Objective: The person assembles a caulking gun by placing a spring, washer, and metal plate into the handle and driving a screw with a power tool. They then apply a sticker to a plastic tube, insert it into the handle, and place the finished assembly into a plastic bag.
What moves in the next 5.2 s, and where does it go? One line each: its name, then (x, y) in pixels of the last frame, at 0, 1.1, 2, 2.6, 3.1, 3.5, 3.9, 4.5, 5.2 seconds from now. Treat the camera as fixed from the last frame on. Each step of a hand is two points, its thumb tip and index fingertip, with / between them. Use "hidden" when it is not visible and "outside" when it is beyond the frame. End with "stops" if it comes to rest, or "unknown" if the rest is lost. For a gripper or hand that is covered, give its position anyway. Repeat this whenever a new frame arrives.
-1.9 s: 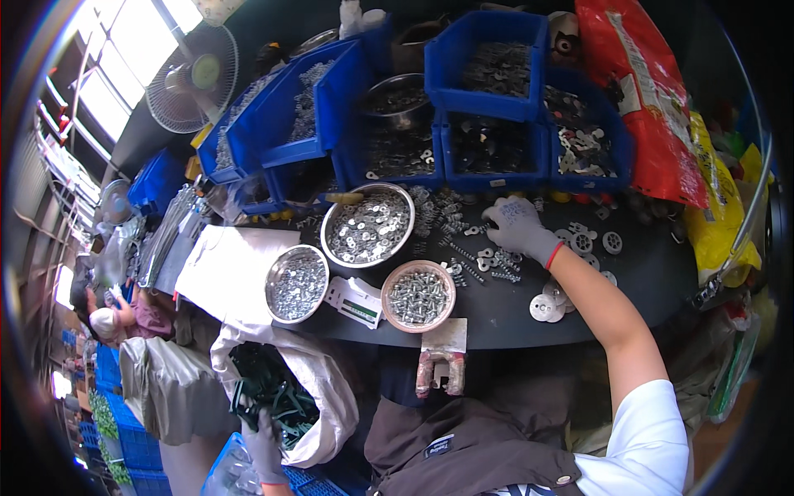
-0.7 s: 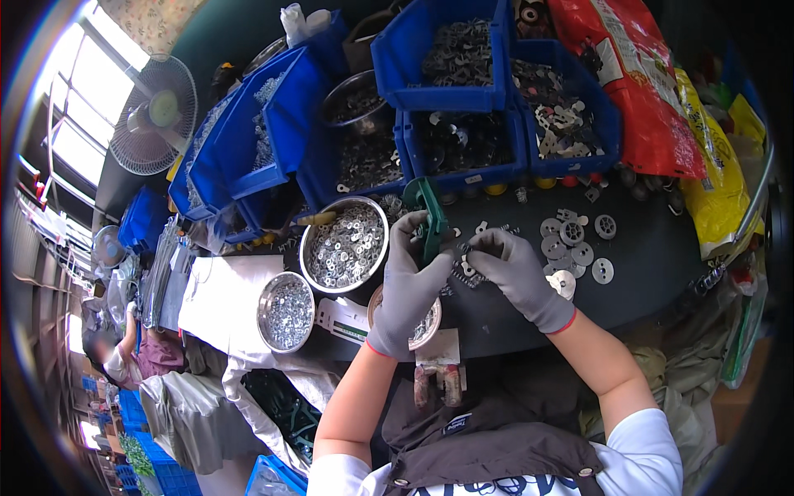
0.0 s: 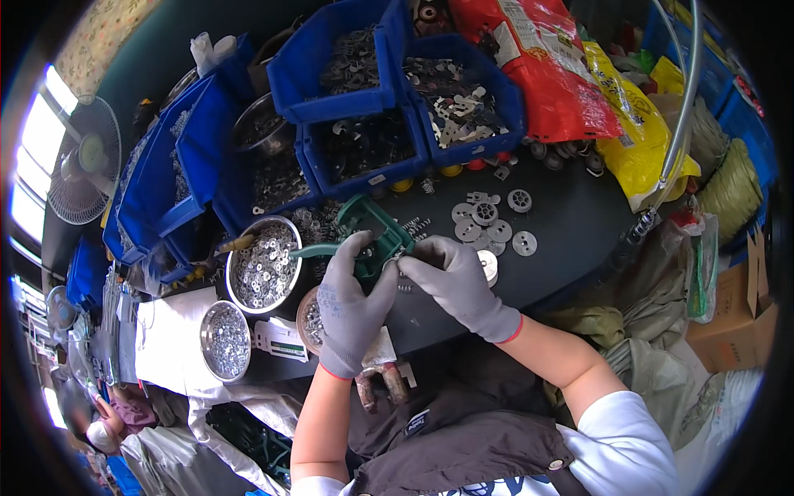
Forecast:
green caulking gun handle: (370, 236) (400, 217) (345, 238) (269, 285) (286, 287) (364, 255) (429, 263) (414, 274) (409, 301)
metal release plate: hidden (444, 240) (333, 279) (266, 301) (278, 305) (352, 298) (423, 310) hidden hidden
left hand: (387, 266)/(362, 236) (412, 238)/(404, 227) (346, 260)/(347, 230) (279, 328)/(274, 291) (288, 331)/(299, 292) (355, 333)/(376, 280) (434, 338)/(416, 281) (430, 318)/(407, 272) (434, 334)/(410, 298)
right hand: (402, 261)/(404, 261) (471, 272)/(464, 243) (376, 287)/(356, 249) (450, 250)/(442, 242) (434, 252)/(433, 243) (398, 268)/(396, 262) (596, 252)/(593, 241) (587, 137)/(606, 119) (625, 139)/(619, 137)

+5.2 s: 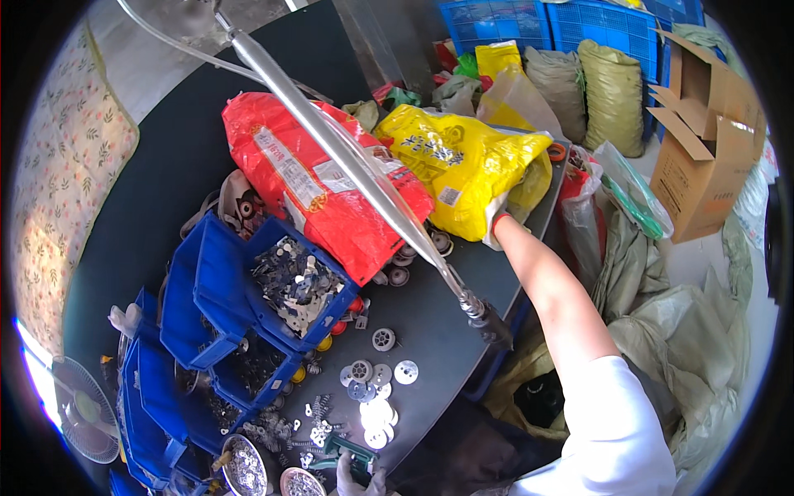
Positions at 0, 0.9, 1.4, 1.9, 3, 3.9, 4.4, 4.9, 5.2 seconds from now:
green caulking gun handle: (347, 455) (370, 445) (378, 446) (387, 445) outside outside outside outside outside
long metal plunger rod: hidden hidden hidden (513, 212) outside outside outside outside outside
left hand: (381, 469)/(349, 452) (402, 457)/(376, 442) (404, 461)/(380, 445) (406, 461)/(386, 445) outside outside outside outside (322, 448)/(317, 441)
right hand: (469, 176)/(464, 177) (445, 176)/(441, 177) (470, 188)/(465, 190) (535, 220)/(536, 233) (437, 478)/(391, 487) outside (438, 486)/(443, 480) (520, 388)/(515, 390) (565, 383)/(563, 368)

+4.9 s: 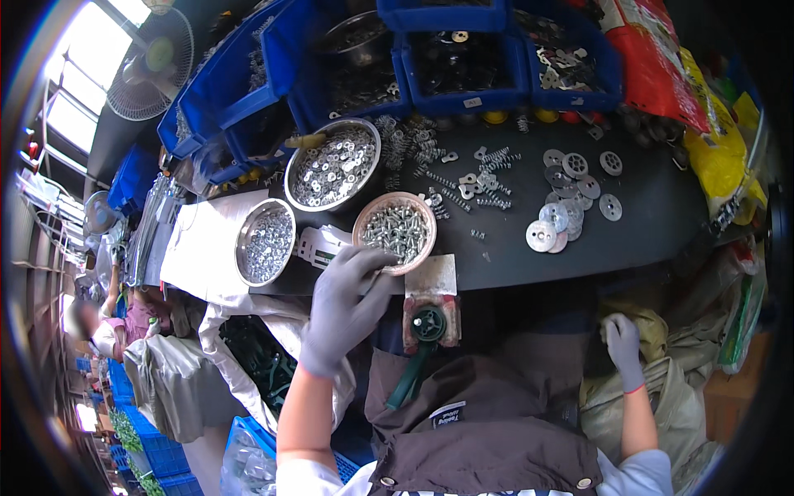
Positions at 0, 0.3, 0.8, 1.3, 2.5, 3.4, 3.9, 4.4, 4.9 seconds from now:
green round cap: hidden hidden hidden (559, 320) (424, 329) stops
black pneumatic screwdriver: (689, 251) (689, 251) (689, 251) (689, 251) hidden (712, 227) (677, 272) (482, 347) (485, 338)
small silver screw: hidden hidden hidden hidden hidden hidden (385, 249) (409, 331) (419, 338)
left hand: (381, 280)/(393, 265) (442, 209)/(441, 198) (388, 317)/(399, 287) (414, 338)/(413, 316) (453, 350)/(437, 293) (403, 220)/(397, 211) (400, 237)/(397, 225) (396, 336)/(393, 318) (400, 345)/(403, 329)
right hand: (608, 326)/(601, 323) (591, 364)/(600, 352) (582, 364)/(586, 359) (576, 298)/(561, 277) (455, 341)/(432, 337) (696, 231)/(713, 228) (663, 267)/(675, 228) (546, 369)/(536, 173) (540, 353)/(523, 179)

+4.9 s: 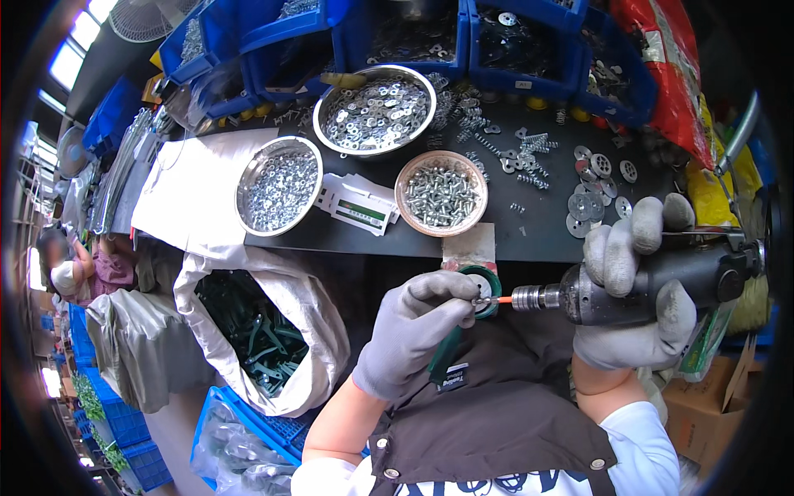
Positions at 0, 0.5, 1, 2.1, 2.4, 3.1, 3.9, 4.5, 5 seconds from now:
black pneumatic screwdriver: (655, 284) (658, 268) (626, 264) (622, 251) (658, 285) (669, 288) (623, 290) (555, 359) (557, 315)
small silver screw: (485, 301) (499, 278) (478, 264) hidden hidden hidden hidden hidden hidden
small silver screw: hidden hidden hidden hidden hidden (497, 285) (482, 310) (422, 320) (425, 310)
left hand: (463, 308)/(469, 290) (447, 334)/(477, 297) (478, 341)/(490, 303) (475, 334)/(479, 307) (462, 201)/(457, 187) (475, 288)/(482, 271) (411, 338)/(402, 281) (425, 360)/(432, 358) (448, 369)/(428, 375)
right hand: (678, 297)/(658, 174) (692, 258)/(678, 186) (618, 264)/(620, 180) (534, 262)/(542, 169) (633, 279)/(642, 204) (705, 293)/(686, 180) (634, 287)/(632, 222) (477, 400)/(519, 283) (477, 323)/(497, 272)

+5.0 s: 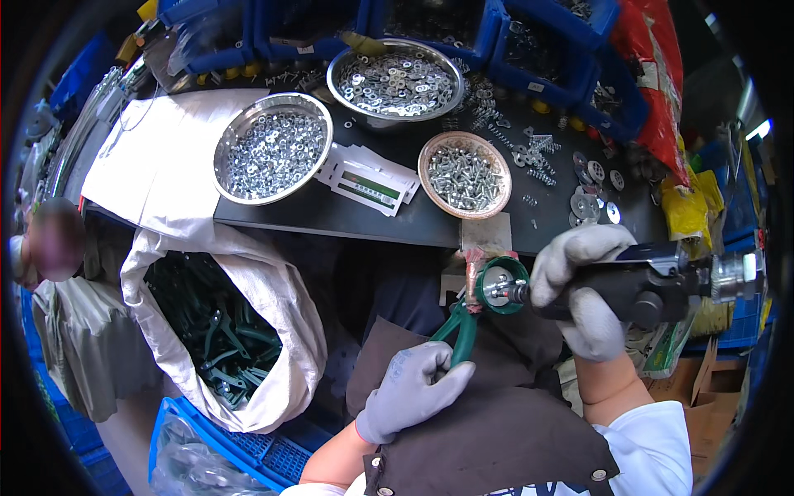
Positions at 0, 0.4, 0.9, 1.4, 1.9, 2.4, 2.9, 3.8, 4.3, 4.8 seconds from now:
black pneumatic screwdriver: (627, 288) (614, 256) (624, 281) (661, 262) stops
grey plunger disc: hidden hidden hidden hidden hidden hidden (634, 205) (545, 225) (548, 230) (540, 259)
left hand: (467, 370)/(442, 378) (453, 355)/(450, 372) (416, 148)/(407, 142) (348, 94)/(336, 94) (362, 99)/(353, 94) (361, 77)/(355, 72) (357, 72)/(350, 69) (502, 278)/(499, 274) (509, 292)/(508, 291) (253, 160)/(244, 160)
right hand: (563, 301)/(581, 245) (548, 283)/(562, 200) (614, 274)/(624, 260) (646, 235)/(670, 222) (604, 161)/(609, 157) (619, 188)/(623, 184) (633, 204)/(638, 196) (541, 227)/(553, 199) (547, 242)/(555, 209) (547, 283)/(541, 242)

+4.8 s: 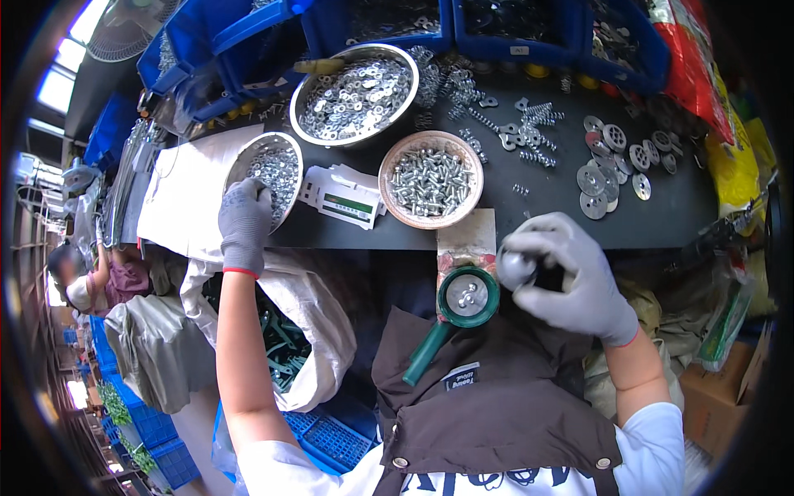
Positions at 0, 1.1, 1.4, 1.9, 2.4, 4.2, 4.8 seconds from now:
green caulking gun handle: (449, 321) (449, 321) (449, 321) (449, 321) (449, 321) (346, 257) (494, 341)
long metal plunger rod: hidden hidden hidden hidden hidden (205, 152) (302, 191)
green round cap: (468, 296) (468, 296) (468, 296) (468, 296) (468, 296) (336, 227) (506, 322)
grey plunger disc: (516, 267) (476, 296) (480, 295) (483, 321) (479, 297) hidden hidden
left hand: (264, 189)/(258, 189) (426, 324)/(427, 286) (423, 265)/(427, 255) (468, 207)/(474, 199) (472, 248)/(484, 238) (357, 229)/(360, 220) (408, 283)/(392, 247)
right hand: (525, 293)/(514, 248) (546, 319)/(557, 309) (509, 300)/(503, 278) (465, 350)/(449, 268) (470, 328)/(459, 271) (563, 428)/(566, 431) (618, 388)/(613, 367)

